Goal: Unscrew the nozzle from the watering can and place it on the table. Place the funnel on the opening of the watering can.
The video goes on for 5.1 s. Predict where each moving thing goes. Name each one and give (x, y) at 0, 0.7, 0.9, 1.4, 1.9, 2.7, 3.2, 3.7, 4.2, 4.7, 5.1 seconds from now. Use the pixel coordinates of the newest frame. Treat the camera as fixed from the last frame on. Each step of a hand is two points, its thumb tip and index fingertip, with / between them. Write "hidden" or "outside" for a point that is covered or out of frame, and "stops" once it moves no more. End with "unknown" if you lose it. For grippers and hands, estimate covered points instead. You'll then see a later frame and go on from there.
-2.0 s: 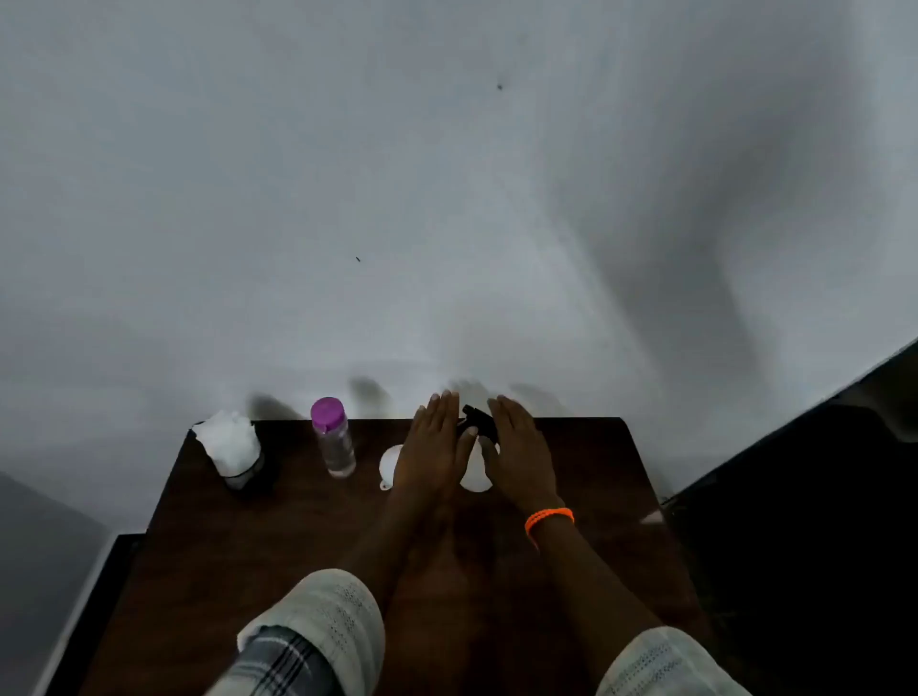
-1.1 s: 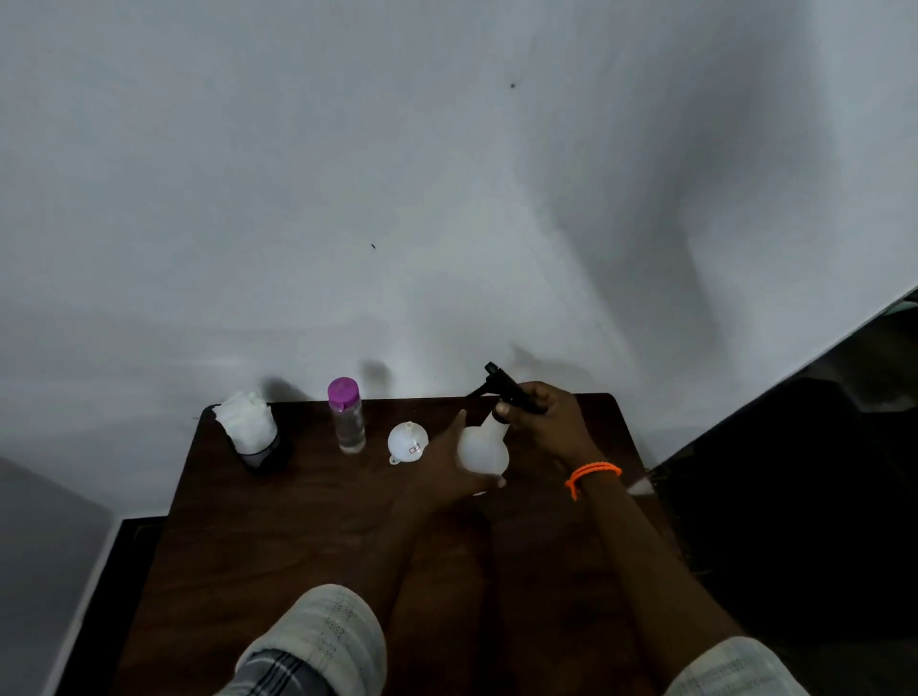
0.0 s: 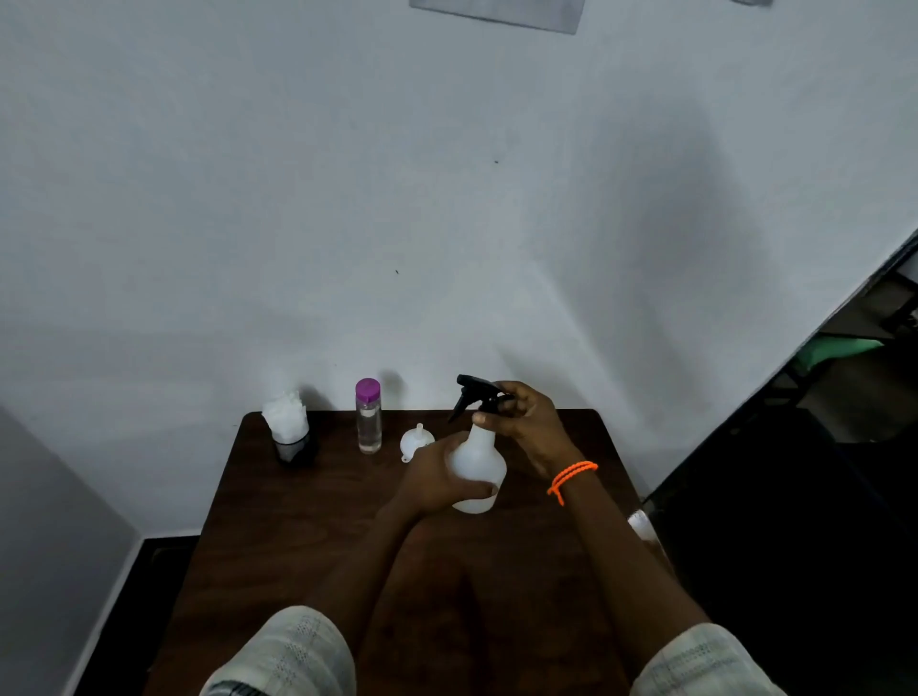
white spray bottle body: (478, 469) (456, 477) (452, 477) (458, 481) (460, 477) (450, 479) (438, 479) (424, 484) (404, 504) (416, 519) (420, 532)
black spray nozzle with tube: (480, 393) (475, 404) (475, 405) (479, 405) (479, 388) (566, 374) (564, 414) (567, 412) (533, 452) (464, 498) (465, 506)
left hand: (494, 490)/(482, 442) (476, 498)/(457, 452) (468, 502)/(451, 454) (473, 505)/(457, 459) (475, 506)/(462, 455) (458, 515)/(451, 452) (445, 515)/(432, 455) (428, 521)/(418, 469) (414, 537)/(403, 487) (425, 541)/(398, 495) (430, 556)/(406, 506)
right hand: (475, 423)/(485, 392) (462, 424)/(483, 392) (490, 429)/(485, 403) (451, 414)/(484, 413) (464, 417)/(473, 395) (549, 367)/(558, 374) (558, 402)/(566, 408) (564, 407)/(565, 401) (523, 455)/(525, 446) (465, 512)/(467, 495) (463, 516)/(470, 498)

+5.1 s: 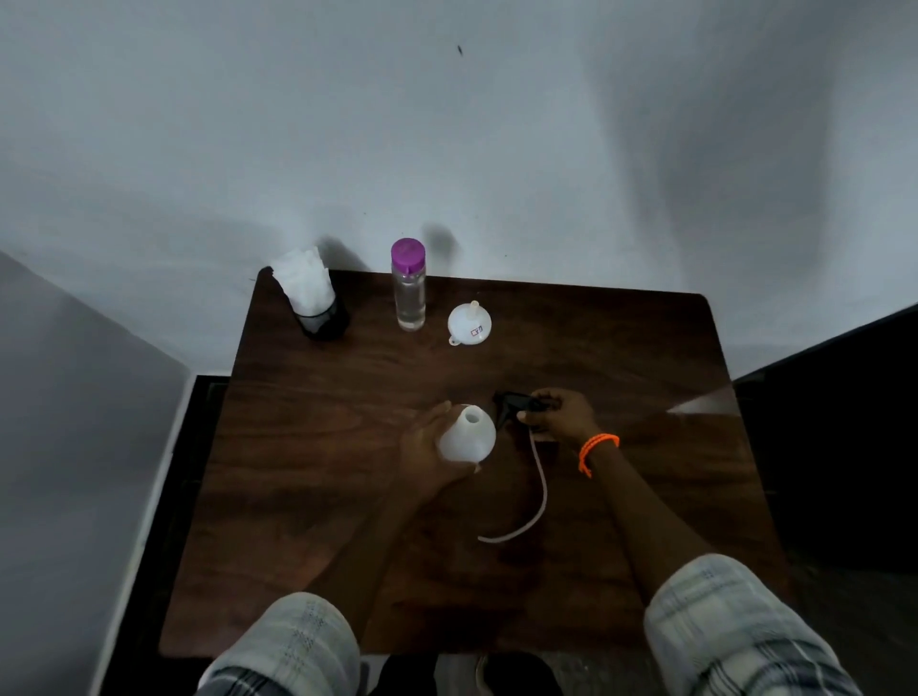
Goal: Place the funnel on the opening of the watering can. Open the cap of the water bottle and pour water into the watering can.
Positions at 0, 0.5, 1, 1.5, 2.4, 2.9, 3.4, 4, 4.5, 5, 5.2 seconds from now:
white funnel: (469, 323) (469, 323) (469, 323) (474, 319) (510, 334) (498, 400) (481, 407) (477, 420) stops
left hand: (480, 472)/(453, 409) (469, 482)/(443, 405) (440, 385)/(440, 351) (475, 336)/(461, 316) (480, 339)/(477, 317) (469, 402)/(437, 379) (446, 411)/(435, 400) (443, 422)/(431, 415) (420, 391)/(414, 399) (403, 326)/(394, 323) (414, 303)/(391, 290)
right hand: (522, 423)/(531, 402) (512, 426)/(528, 407) (510, 351)/(524, 349) (485, 327)/(487, 313) (541, 311)/(536, 315) (525, 406)/(524, 389) (509, 414)/(509, 395) (502, 428)/(505, 406) (503, 394)/(510, 380) (449, 332)/(453, 314) (429, 319)/(435, 292)

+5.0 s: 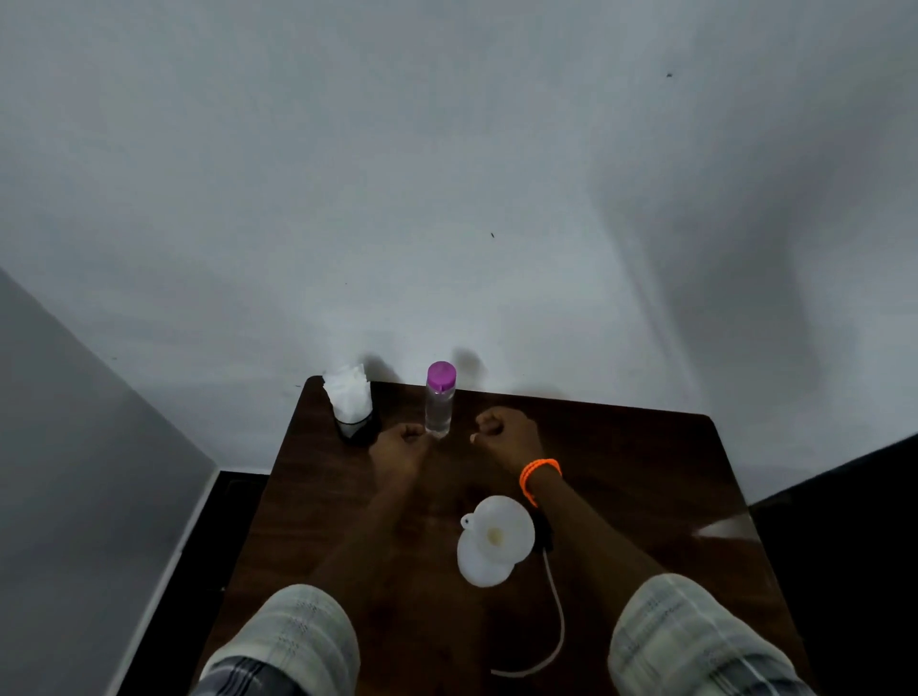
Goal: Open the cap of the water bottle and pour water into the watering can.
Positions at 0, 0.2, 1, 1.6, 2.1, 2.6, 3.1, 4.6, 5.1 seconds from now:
clear water bottle: (439, 409) (440, 408) (468, 390) (532, 413) (549, 450) (566, 464) (558, 481) (557, 464) (560, 459)
purple bottle cap: (440, 376) (440, 376) (456, 335) (521, 331) (550, 375) (577, 394) (579, 399) (574, 395) (563, 379)
left hand: (434, 437)/(426, 434) (445, 417)/(425, 403) (486, 369)/(465, 364) (533, 358)/(526, 302) (594, 403)/(561, 343) (560, 416)/(545, 354) (642, 423)/(614, 362) (622, 427)/(593, 377) (636, 379)/(574, 376)
right hand: (475, 445)/(479, 428) (457, 431)/(462, 406) (459, 399)/(466, 368) (520, 425)/(528, 393) (532, 472)/(549, 439) (548, 486)/(568, 450) (543, 504)/(561, 475) (545, 490)/(562, 456) (539, 489)/(560, 456)

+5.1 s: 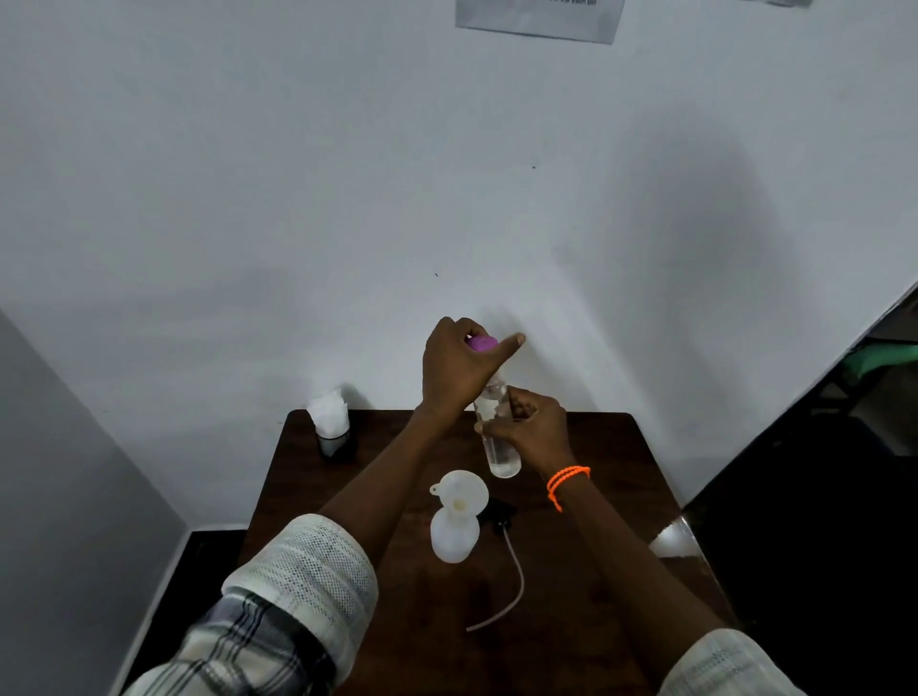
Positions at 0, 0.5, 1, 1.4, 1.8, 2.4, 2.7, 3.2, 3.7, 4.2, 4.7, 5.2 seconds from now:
clear water bottle: (496, 420) (517, 433) (518, 472) (520, 488) (520, 491) (521, 490) (526, 491) (529, 488) (532, 486) (534, 481) stops
purple bottle cap: (482, 346) (419, 396) (404, 474) (406, 501) (410, 515) (411, 518) stops
left hand: (522, 338)/(489, 344) (420, 372)/(428, 386) (434, 469)/(420, 486) (429, 495)/(428, 500) (430, 496)/(428, 502) stops
right hand: (478, 429)/(491, 408) (504, 450)/(513, 425) (515, 495)/(512, 458) (516, 506)/(516, 476) (508, 506)/(515, 495) (514, 506)/(523, 485) (522, 515)/(524, 478) (527, 515)/(524, 471) (529, 516)/(527, 472) (531, 508)/(527, 465) (526, 500)/(527, 459) (526, 499)/(529, 461)

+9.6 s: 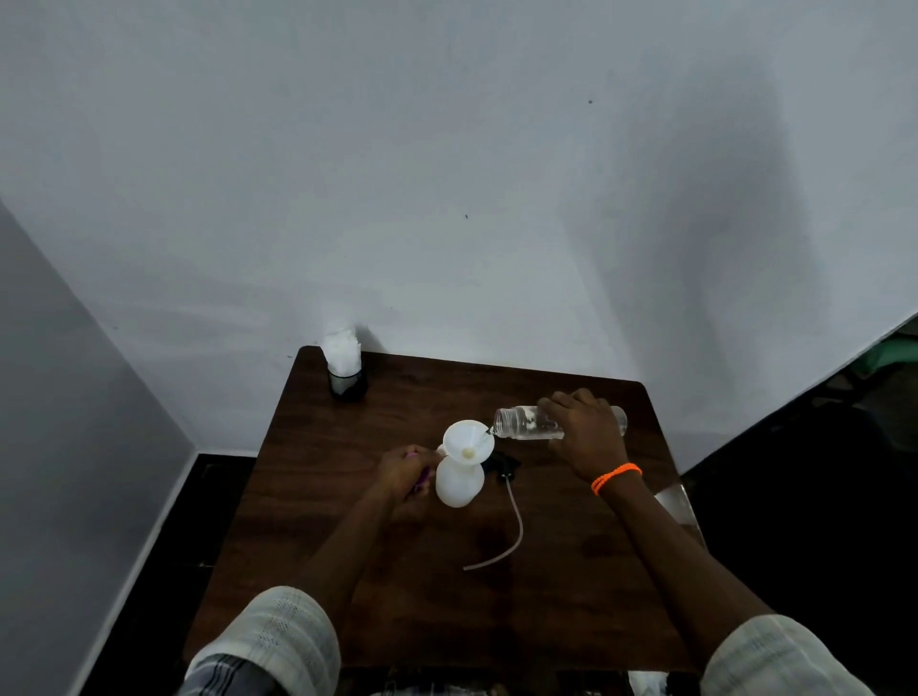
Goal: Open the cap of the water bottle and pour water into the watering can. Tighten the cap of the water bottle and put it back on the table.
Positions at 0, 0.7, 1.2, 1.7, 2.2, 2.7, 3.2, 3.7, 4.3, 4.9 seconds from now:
clear water bottle: (556, 422) (557, 422) (556, 420) (555, 418) (556, 416) (546, 419) (518, 405) (510, 388) (510, 382) (515, 378)
purple bottle cap: (422, 476) (422, 478) (423, 477) (423, 477) (420, 476) (402, 454) (462, 349) (500, 314) stops
left hand: (442, 460)/(435, 466) (443, 460)/(437, 467) (444, 460)/(438, 466) (443, 461)/(438, 466) (444, 459)/(434, 469) (398, 427)/(407, 449) (476, 357)/(464, 343) (512, 323)/(506, 310) (506, 323)/(498, 299) (521, 319)/(493, 303)
right hand: (552, 450)/(544, 419) (551, 451)/(545, 417) (550, 445)/(544, 414) (551, 442)/(543, 412) (552, 442)/(543, 411) (543, 445)/(536, 412) (506, 421)/(513, 393) (496, 394)/(507, 375) (498, 383)/(508, 361) (496, 382)/(511, 355)

